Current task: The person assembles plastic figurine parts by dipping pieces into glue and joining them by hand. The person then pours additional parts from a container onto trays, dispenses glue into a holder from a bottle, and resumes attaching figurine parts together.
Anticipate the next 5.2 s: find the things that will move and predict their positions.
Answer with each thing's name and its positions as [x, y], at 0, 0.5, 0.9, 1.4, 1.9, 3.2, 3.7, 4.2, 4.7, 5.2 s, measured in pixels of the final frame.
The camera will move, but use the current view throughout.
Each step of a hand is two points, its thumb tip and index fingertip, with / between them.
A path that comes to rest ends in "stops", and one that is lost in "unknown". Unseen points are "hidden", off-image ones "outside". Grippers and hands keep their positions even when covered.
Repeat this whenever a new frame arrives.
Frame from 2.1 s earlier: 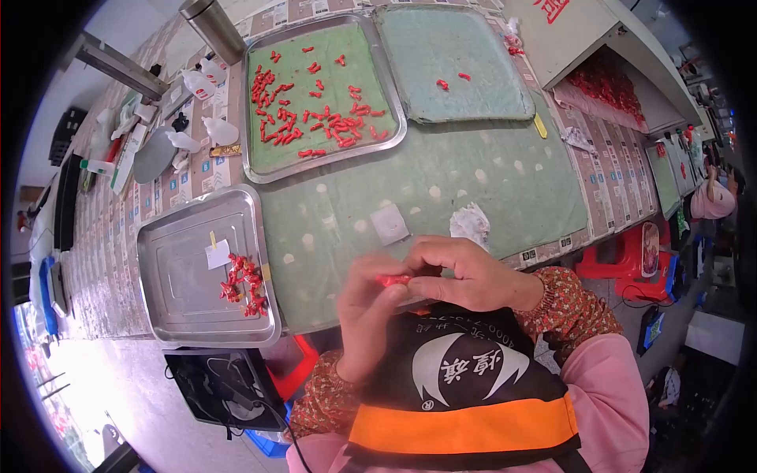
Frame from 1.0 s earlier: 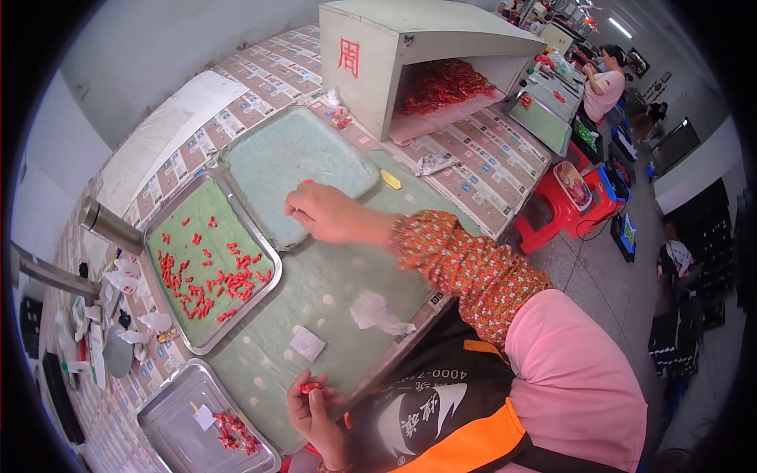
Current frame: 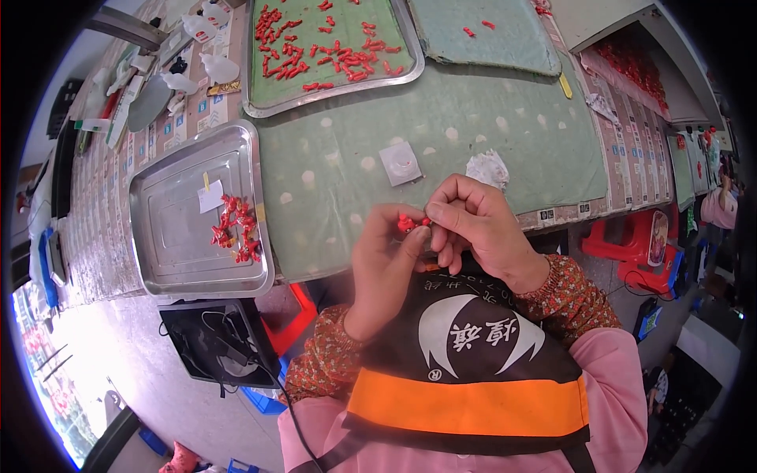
red plastic figurine body: [406, 223] [395, 222] [395, 223] [393, 222] [388, 223] [371, 213] stops
small red plastic figurine limb: [426, 221] [415, 214] [402, 222] [401, 221] [400, 224] [401, 160] [401, 160] [419, 165] [400, 165] [398, 167]
left hand: [422, 231]/[416, 214] [411, 226]/[406, 215] [410, 228]/[406, 218] [408, 225]/[406, 218] [406, 226]/[405, 223] [372, 225]/[373, 197] [377, 223]/[376, 197] [377, 222]/[377, 198] [376, 223]/[374, 200] [373, 224]/[368, 201]
right hand: [436, 207]/[435, 216] [436, 206]/[432, 208] [431, 208]/[426, 216] [428, 211]/[426, 214] [427, 217]/[424, 216] [432, 153]/[430, 148] [430, 153]/[430, 151] [443, 155]/[439, 163] [425, 161]/[426, 156] [424, 163]/[425, 158]

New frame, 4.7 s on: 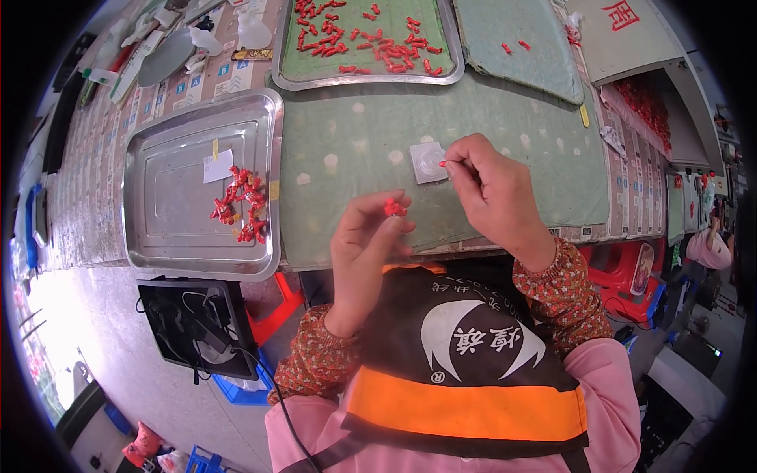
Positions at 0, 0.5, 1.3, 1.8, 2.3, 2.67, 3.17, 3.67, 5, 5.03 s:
red plastic figurine body: [394, 209] [392, 209] [397, 238] [400, 245] [409, 260] [412, 262] [417, 266] [421, 273] [405, 272] [405, 272]
small red plastic figurine limb: [442, 163] [441, 165] [412, 235] [411, 240] [415, 252] [418, 254] [422, 258] [424, 265] hidden hidden
left hand: [396, 219]/[397, 195] [393, 219]/[390, 196] [405, 247]/[383, 236] [400, 243]/[396, 241] [397, 252]/[404, 250] [400, 255]/[407, 251] [406, 259]/[407, 260] [410, 265]/[411, 265] [399, 266]/[402, 264] [398, 266]/[401, 265]
right hand: [454, 165]/[458, 160] [453, 166]/[456, 161] [424, 233]/[424, 233] [423, 242]/[423, 242] [423, 249]/[429, 250] [423, 250]/[431, 252] [432, 255]/[438, 256] [428, 262]/[437, 262] [423, 259]/[426, 259] [421, 260]/[424, 259]

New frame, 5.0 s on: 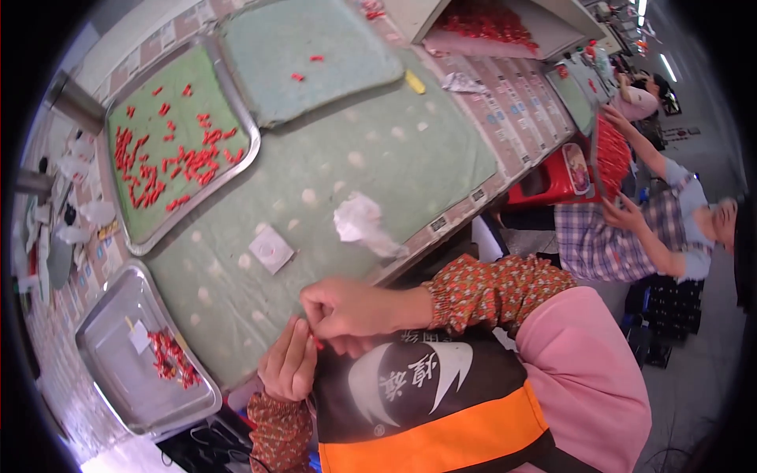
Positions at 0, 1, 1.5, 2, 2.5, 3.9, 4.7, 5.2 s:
red plastic figurine body: [318, 344] [314, 340] [312, 339] [312, 339] [310, 338] [313, 338] [299, 326] [304, 322]
left hand: [310, 341]/[309, 342] [304, 337]/[306, 338] [305, 337]/[305, 339] [313, 337]/[305, 339] [301, 337]/[301, 338] [303, 333]/[306, 336] [306, 335]/[289, 327] [309, 332]/[299, 325]
right hand: [321, 330]/[325, 327] [316, 330]/[320, 326] [311, 331]/[317, 326] [312, 330]/[317, 325] [311, 331]/[312, 325] [313, 328]/[315, 324] [318, 318]/[313, 314] [317, 316]/[315, 313]

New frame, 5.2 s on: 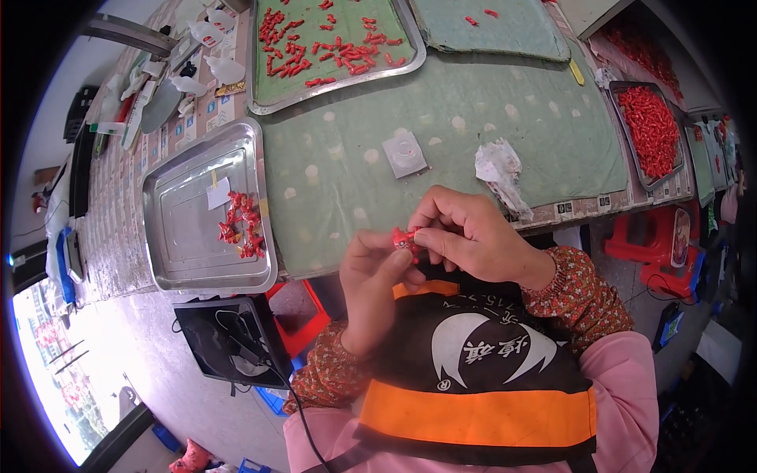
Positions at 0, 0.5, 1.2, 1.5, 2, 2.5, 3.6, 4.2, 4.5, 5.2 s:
red plastic figurine body: [403, 240] [405, 240] [372, 224] [373, 215] [373, 220] [375, 217] [382, 229] [386, 226] [387, 224] [391, 222]
small red plastic figurine limb: hidden hidden hidden hidden hidden [372, 38] [399, 219] [419, 178] [429, 158] [415, 154]
left hand: [402, 253]/[394, 242] [405, 252]/[397, 244] [367, 229]/[371, 216] [365, 224]/[371, 203] [370, 229]/[363, 213] [370, 227]/[366, 206] [402, 231]/[395, 216] [404, 230]/[401, 219] [396, 230]/[380, 205] [383, 224]/[382, 206]
right hand: [421, 238]/[420, 235] [422, 239]/[422, 238] [467, 145]/[471, 142] [489, 27]/[489, 22] [394, 52]/[396, 49] [386, 47]/[390, 41] [422, 223]/[414, 212] [420, 213]/[420, 212] [438, 167]/[440, 158] [436, 156]/[424, 144]

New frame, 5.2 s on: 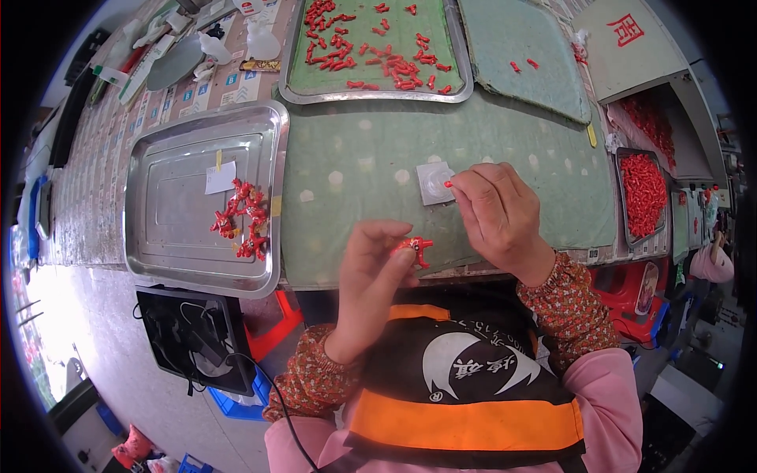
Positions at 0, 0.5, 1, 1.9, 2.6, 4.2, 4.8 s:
red plastic figurine body: [413, 247] [410, 247] [415, 248] [421, 259] stops
small red plastic figurine limb: [448, 184] [449, 184] [461, 206] [439, 256] [439, 261] hidden [435, 261]
left hand: [407, 248]/[404, 228] [407, 249]/[410, 230] [410, 248]/[420, 231] [415, 263]/[426, 243] [419, 263]/[424, 251] stops
right hand: [465, 190]/[463, 178] [464, 194]/[463, 179] [472, 205]/[471, 205] [454, 253]/[461, 245] [452, 260]/[456, 256] unknown

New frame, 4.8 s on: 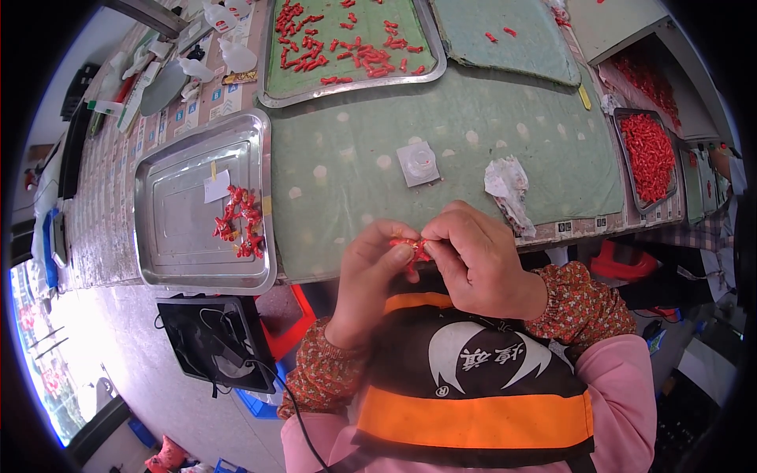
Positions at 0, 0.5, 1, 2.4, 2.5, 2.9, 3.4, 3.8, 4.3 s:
red plastic figurine body: [410, 247] [410, 247] [419, 250] [267, 218] [245, 214] hidden hidden hidden hidden
left hand: [408, 246]/[411, 234] [406, 248]/[409, 235] [410, 260]/[404, 254] [280, 222]/[256, 214] [251, 225]/[234, 216] [213, 228]/[190, 217] [311, 257]/[310, 248] [327, 141]/[301, 120] [305, 95]/[313, 97]
right hand: [437, 240]/[438, 236] [437, 240]/[438, 236] [441, 261]/[437, 241] [496, 220]/[493, 200] [522, 201]/[521, 185] [653, 192]/[655, 190] [661, 142]/[683, 136] [644, 133]/[652, 123] [642, 134]/[653, 129]

